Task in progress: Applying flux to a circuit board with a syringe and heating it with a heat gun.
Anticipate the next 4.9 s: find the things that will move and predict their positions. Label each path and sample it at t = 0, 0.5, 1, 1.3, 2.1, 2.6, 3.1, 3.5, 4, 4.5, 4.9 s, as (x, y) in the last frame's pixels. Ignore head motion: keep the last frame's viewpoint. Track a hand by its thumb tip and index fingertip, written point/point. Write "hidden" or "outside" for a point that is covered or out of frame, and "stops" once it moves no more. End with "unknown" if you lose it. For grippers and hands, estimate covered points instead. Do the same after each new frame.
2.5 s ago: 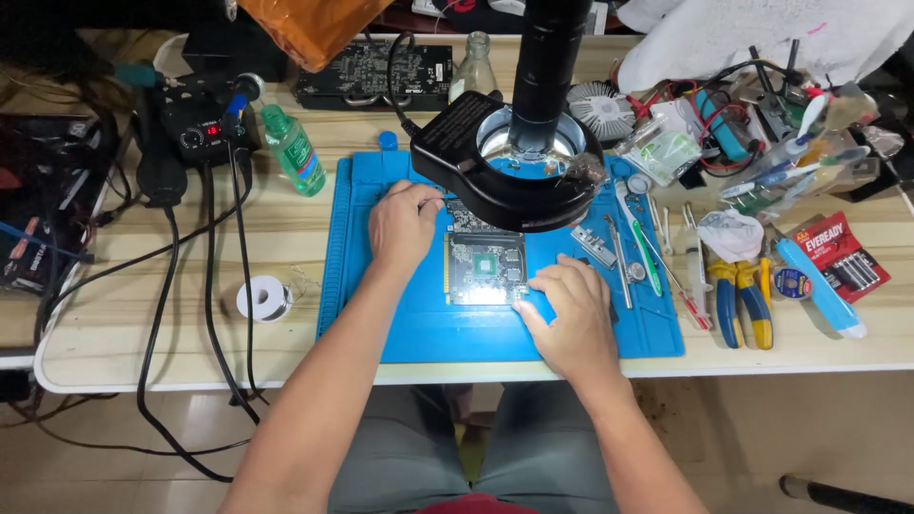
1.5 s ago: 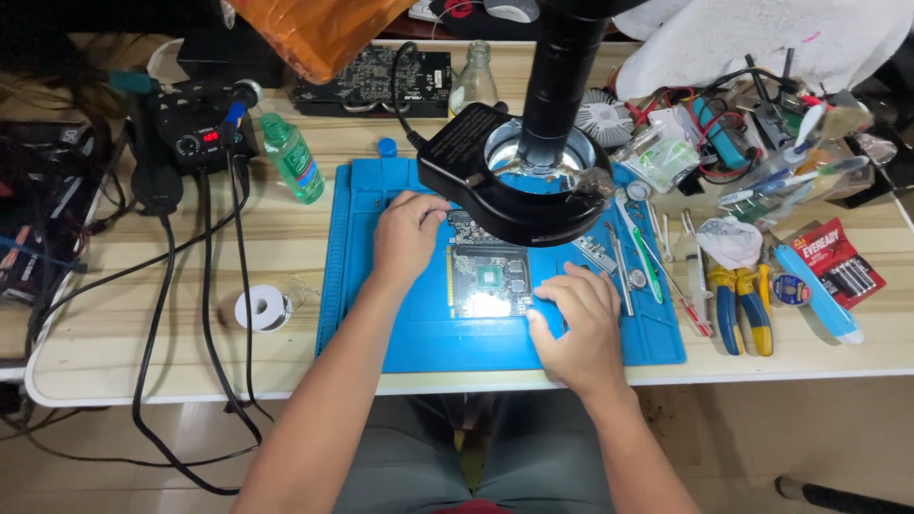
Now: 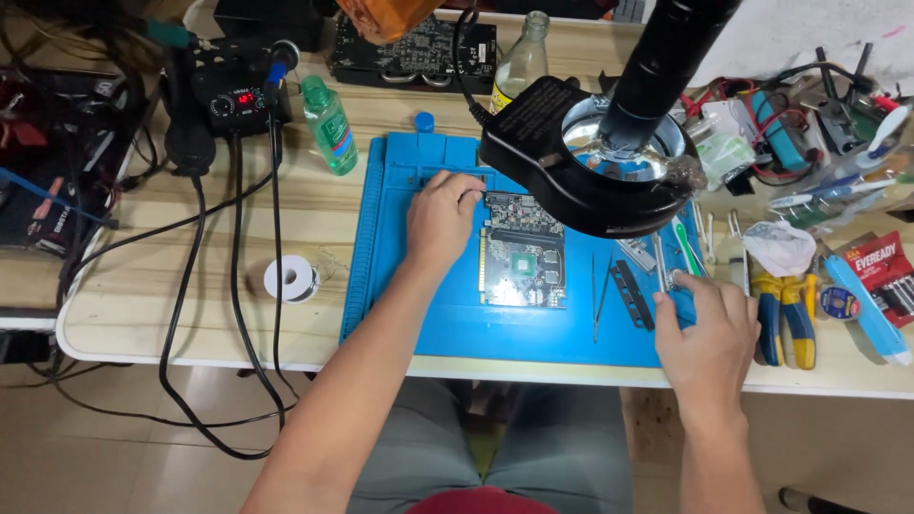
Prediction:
right hand: (662, 297)/(680, 278) (633, 321)/(647, 307) (636, 324)/(655, 312) (642, 327)/(657, 316) (639, 338)/(654, 327) (645, 338)/(660, 319) (645, 338)/(659, 318) (644, 338)/(658, 320) (646, 338)/(658, 322) (644, 337)/(666, 313) (591, 306)/(597, 289)

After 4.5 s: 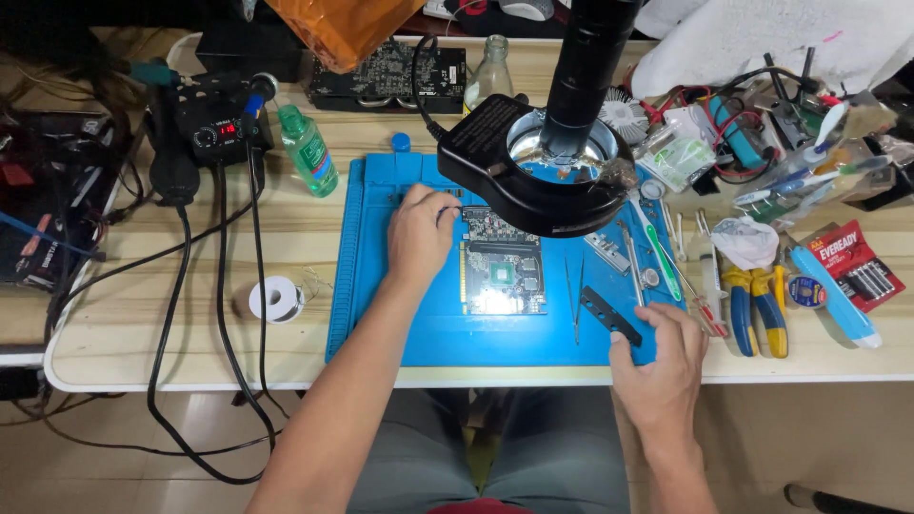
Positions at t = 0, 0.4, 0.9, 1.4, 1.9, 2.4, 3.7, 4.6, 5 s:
right hand: (620, 336)/(639, 311) (565, 308)/(570, 292) (551, 329)/(560, 303) (555, 325)/(557, 309) (554, 320)/(553, 312) (555, 322)/(553, 311) (550, 312)/(549, 303) stops

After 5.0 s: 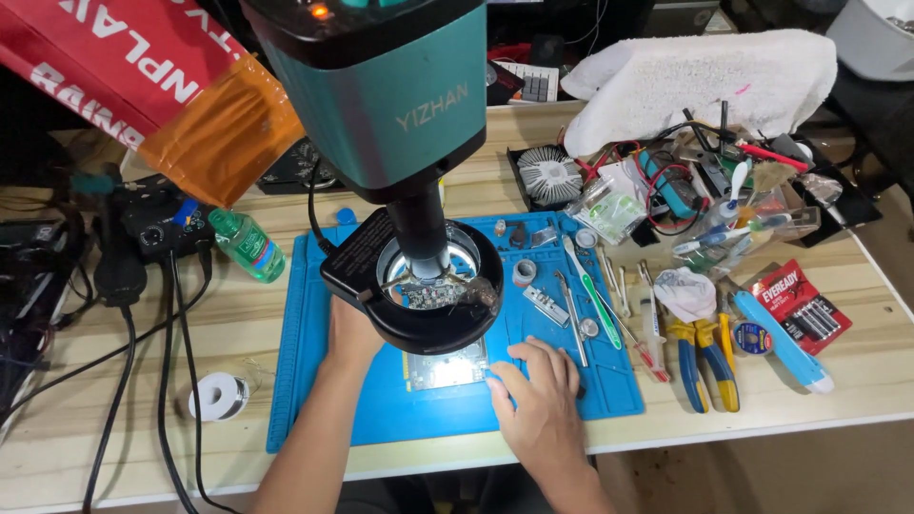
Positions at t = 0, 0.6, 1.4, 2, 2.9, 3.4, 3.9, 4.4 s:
clear flux syringe: (651, 328) (651, 328) (651, 328) (651, 328) (649, 330) (650, 315) (637, 391) (529, 439)
left hand: (395, 284)/(388, 275) (401, 284)/(394, 267) (398, 282)/(388, 265) (398, 278)/(383, 257) (394, 286)/(388, 273) (387, 285)/(387, 285) (388, 282)/(387, 274) (381, 310)/(383, 283)
right hand: (495, 385)/(493, 373) (493, 384)/(494, 376) (494, 385)/(495, 376) (495, 384)/(494, 374) (633, 350)/(654, 339) (654, 344)/(666, 327) (637, 452)/(646, 418) (533, 490)/(534, 461)

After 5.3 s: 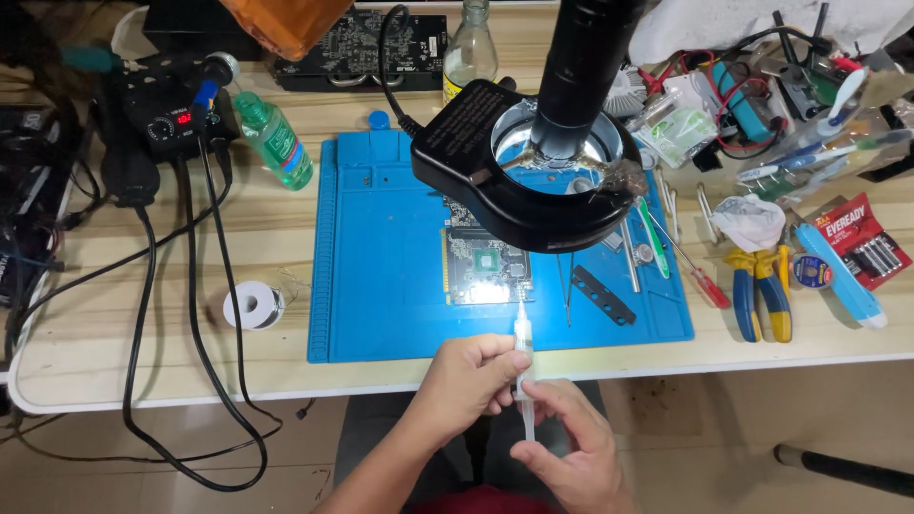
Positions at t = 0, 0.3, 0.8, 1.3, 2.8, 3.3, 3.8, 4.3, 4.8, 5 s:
clear flux syringe: (524, 363) (514, 356) (517, 347) (530, 349) (533, 354) (540, 354) (544, 356) (531, 356) (521, 355) (520, 355)
left hand: (527, 355)/(520, 382) (512, 341)/(472, 371) (510, 334)/(474, 361) (496, 338)/(502, 330) (426, 195)/(428, 186) (416, 207)/(420, 217) (418, 209)/(423, 217) (419, 205)/(434, 189) (419, 201)/(434, 183) (417, 201)/(433, 182)
right hand: (517, 450)/(524, 389) (513, 431)/(516, 374) (511, 413)/(512, 361) (520, 409)/(517, 355) (524, 422)/(521, 365) (533, 422)/(526, 362) (535, 418)/(525, 362) (529, 411)/(530, 361) stops

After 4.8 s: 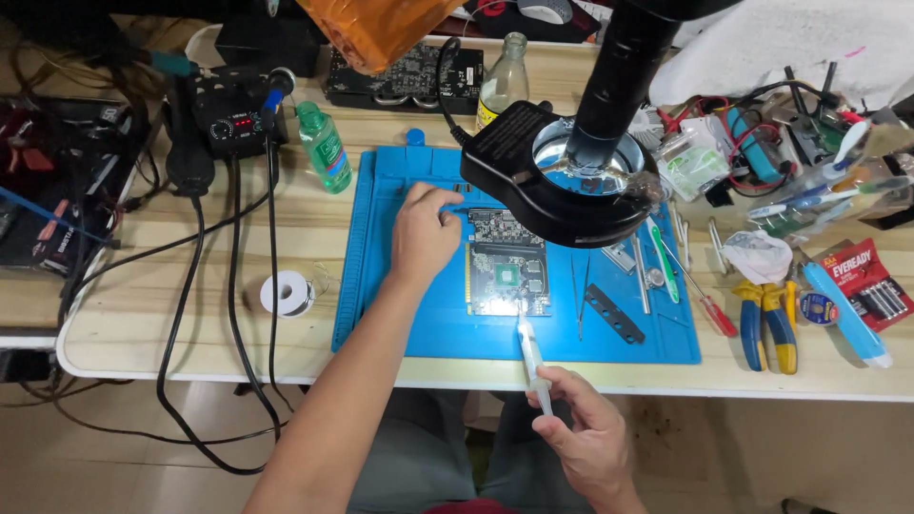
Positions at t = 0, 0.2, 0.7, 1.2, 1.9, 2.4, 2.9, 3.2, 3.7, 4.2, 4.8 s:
clear flux syringe: (533, 360) (532, 361) (540, 361) (538, 362) (537, 363) (618, 351) (720, 284) stops
left hand: (444, 214)/(460, 198) (442, 214)/(459, 198) (443, 213)/(458, 198) (442, 214)/(459, 197) (443, 215)/(460, 198) (441, 216)/(456, 205) (463, 224)/(472, 206) (468, 226)/(475, 210) (472, 224)/(476, 210) (467, 219)/(461, 216) (471, 225)/(451, 231)
right hand: (534, 420)/(542, 371) (535, 422)/(540, 376) (545, 428)/(550, 377) (544, 421)/(547, 374) (541, 421)/(542, 377) (621, 426)/(627, 383) (691, 324)/(714, 301) (638, 327)/(655, 305) (516, 346)/(529, 305) (512, 344)/(524, 314) (520, 341)/(535, 315)

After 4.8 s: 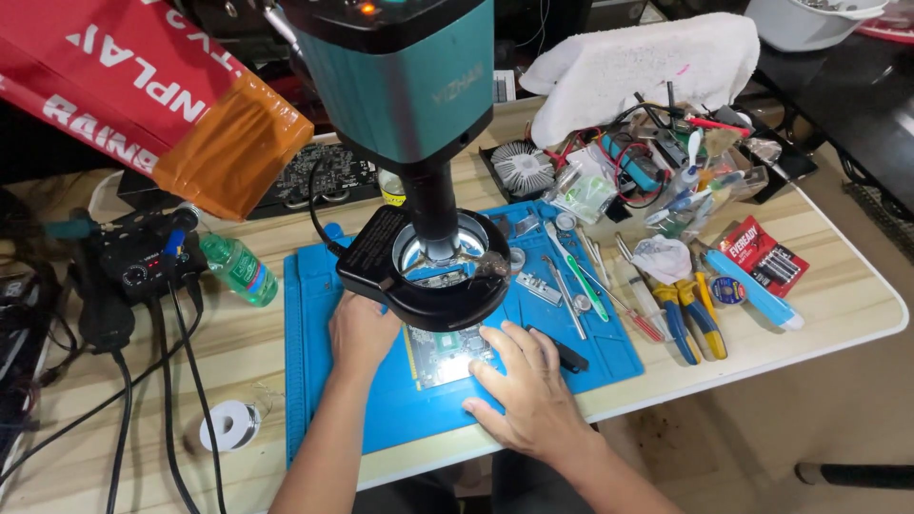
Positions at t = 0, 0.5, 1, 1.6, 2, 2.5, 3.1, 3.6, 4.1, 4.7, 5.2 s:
left hand: (402, 299)/(386, 309) (407, 297)/(390, 309) (402, 296)/(386, 313) (402, 297)/(385, 314) (406, 296)/(384, 316) (405, 299)/(386, 315) (404, 297)/(384, 316) (393, 301)/(380, 323) (388, 296)/(390, 282) stops
right hand: (468, 404)/(476, 373) (467, 406)/(474, 370) (469, 412)/(473, 384) (468, 405)/(467, 370) (467, 410)/(471, 374) (467, 409)/(471, 371) (469, 408)/(479, 385) (490, 385)/(514, 393) (492, 378)/(481, 363) (473, 394)/(462, 365) (459, 408)/(451, 380)

